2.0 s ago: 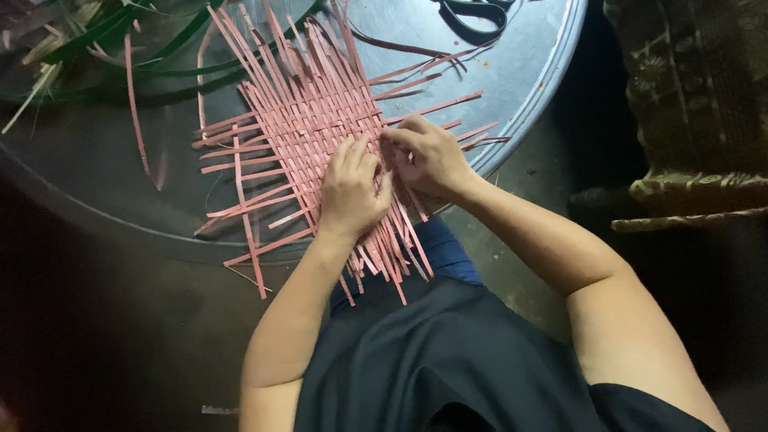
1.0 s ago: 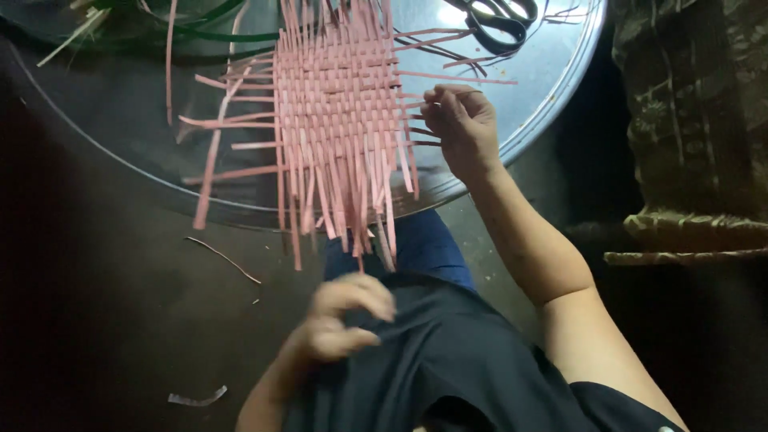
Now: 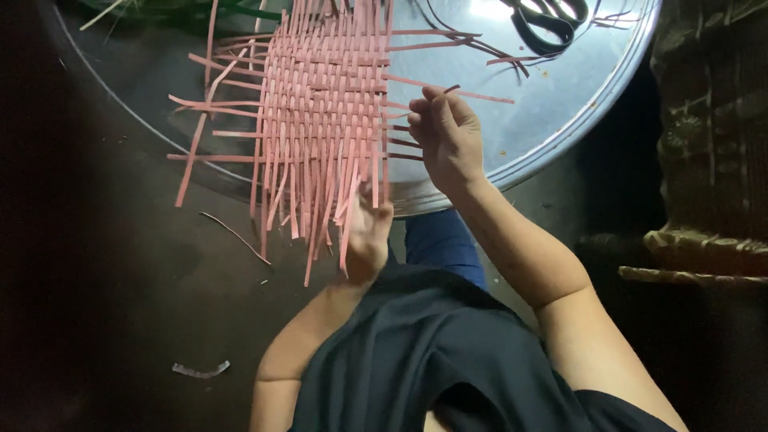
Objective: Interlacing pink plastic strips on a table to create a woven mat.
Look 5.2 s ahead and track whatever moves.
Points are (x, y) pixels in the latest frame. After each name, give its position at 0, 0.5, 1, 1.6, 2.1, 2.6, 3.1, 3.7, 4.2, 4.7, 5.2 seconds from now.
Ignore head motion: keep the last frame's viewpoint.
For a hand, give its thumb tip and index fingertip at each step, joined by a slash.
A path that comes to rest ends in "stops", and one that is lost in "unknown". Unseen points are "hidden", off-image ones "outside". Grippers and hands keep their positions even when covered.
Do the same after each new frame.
pink woven plastic mat: (324, 106) (311, 113) (297, 113) (288, 127) (288, 125) (284, 120) (307, 112) stops
left hand: (381, 205)/(377, 188) (379, 178)/(381, 179) (341, 162)/(346, 146) (328, 169)/(348, 152) (334, 167)/(347, 157) (327, 162)/(350, 142) (346, 262)/(369, 256) (353, 151)/(356, 139) (351, 149)/(349, 140) (351, 144)/(351, 135) (350, 133)/(344, 134)
right hand: (439, 98)/(429, 90) (398, 115)/(394, 118) (362, 136)/(366, 140) (351, 142)/(358, 150) (347, 143)/(356, 151) (349, 130)/(358, 140) (361, 122)/(377, 136) (368, 128)/(376, 135) (377, 123)/(381, 126) (376, 128)/(379, 129) (384, 132)/(385, 127)

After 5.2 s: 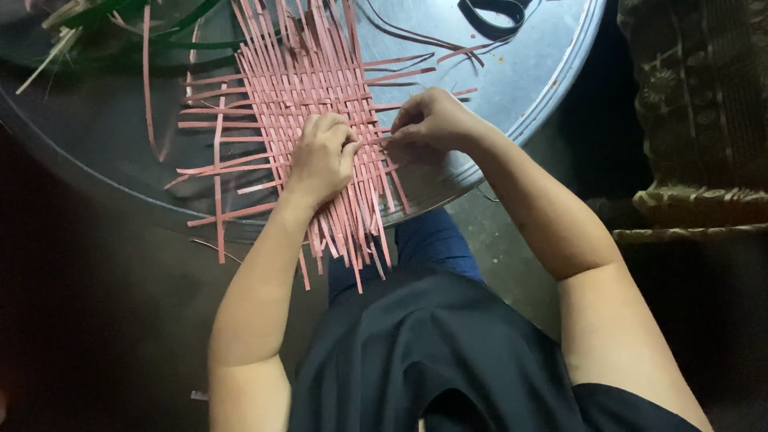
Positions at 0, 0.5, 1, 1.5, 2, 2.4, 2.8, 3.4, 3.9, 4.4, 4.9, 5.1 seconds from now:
right hand: (393, 138)/(392, 132) (392, 134)/(390, 134) (388, 138)/(389, 135) (369, 140)/(363, 138) (360, 145)/(360, 146) (366, 138)/(369, 137) (365, 136)/(367, 140) (367, 136)/(373, 133) (392, 140)/(390, 135) (389, 139)/(390, 137) (393, 138)/(387, 131) (392, 135)/(387, 128)

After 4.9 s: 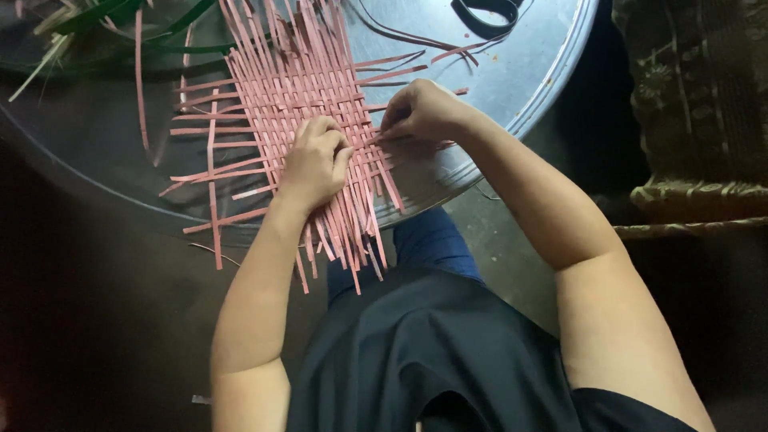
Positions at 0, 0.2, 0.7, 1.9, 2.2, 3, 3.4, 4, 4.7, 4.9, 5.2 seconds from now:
left hand: (351, 150)/(345, 152) (356, 157)/(343, 155) (352, 150)/(340, 152) (342, 146)/(332, 155) (333, 142)/(328, 153) (354, 142)/(354, 131) (340, 151)/(345, 147) (343, 150)/(349, 142) (339, 145)/(343, 130) (336, 139)/(336, 118) (339, 139)/(330, 114)
right hand: (386, 138)/(380, 131) (385, 135)/(380, 128) (384, 133)/(381, 126) (380, 138)/(378, 132) (375, 140)/(379, 130) (374, 141)/(392, 131) (372, 145)/(394, 132) (378, 139)/(390, 129) (386, 173)/(379, 163) (365, 148)/(359, 146) (357, 151)/(348, 148)

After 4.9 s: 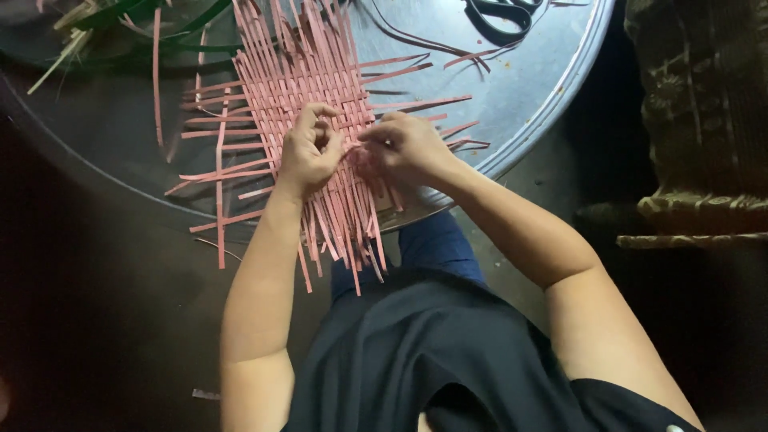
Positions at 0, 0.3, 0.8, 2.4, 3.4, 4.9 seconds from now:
pink woven plastic mat: (310, 133) (308, 133) (308, 134) (311, 126) (315, 140) (318, 118)
left hand: (339, 136)/(339, 116) (341, 136)/(333, 111) (338, 131)/(333, 113) (351, 237)/(313, 213) (315, 160)/(319, 153) (335, 147)/(310, 136)
right hand: (368, 145)/(362, 143) (359, 148)/(351, 145) (361, 153)/(349, 157) (357, 111)/(363, 122) (349, 134)/(353, 136) (365, 132)/(378, 135)

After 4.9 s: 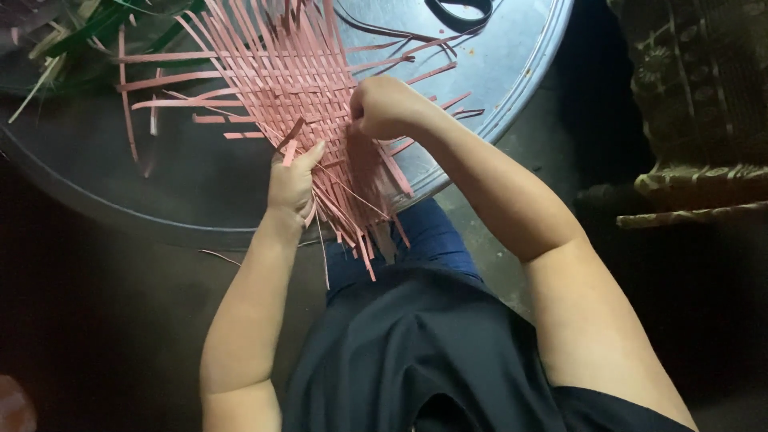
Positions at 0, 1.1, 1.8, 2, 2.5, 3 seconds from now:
left hand: (325, 143)/(299, 136) (323, 156)/(311, 143) (316, 162)/(309, 150) (317, 163)/(311, 151) (325, 150)/(319, 141) (323, 155)/(318, 145)
right hand: (355, 128)/(368, 130) (362, 129)/(358, 132) (366, 131)/(354, 137) (359, 134)/(353, 135) (359, 124)/(361, 124) (360, 133)/(360, 131)

